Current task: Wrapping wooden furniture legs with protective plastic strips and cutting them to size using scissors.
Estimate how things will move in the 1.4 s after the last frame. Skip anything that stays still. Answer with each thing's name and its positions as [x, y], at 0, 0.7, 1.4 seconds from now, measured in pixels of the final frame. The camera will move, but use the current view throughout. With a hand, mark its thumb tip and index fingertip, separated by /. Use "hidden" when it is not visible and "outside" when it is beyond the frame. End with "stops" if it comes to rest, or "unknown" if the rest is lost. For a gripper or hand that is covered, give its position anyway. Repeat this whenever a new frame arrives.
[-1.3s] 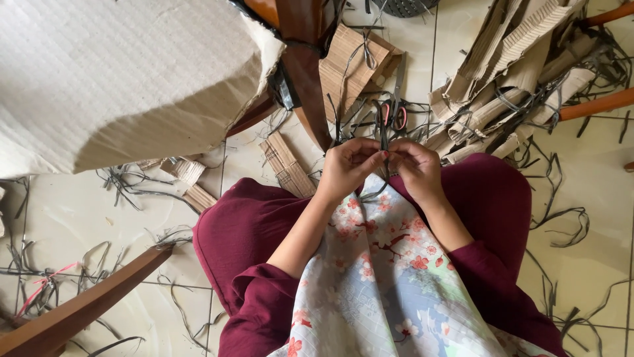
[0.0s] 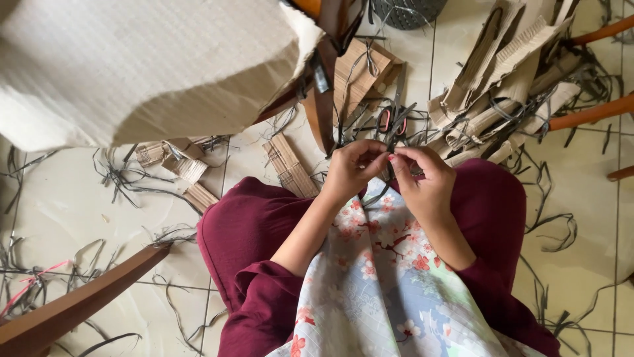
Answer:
dark plastic strip: [390, 159] [397, 160] [374, 168]
left hand: [386, 156]/[383, 150] [386, 161]/[390, 158] [366, 138]/[368, 134]
right hand: [392, 153]/[395, 151] [402, 157]/[401, 159] [383, 189]/[380, 190]

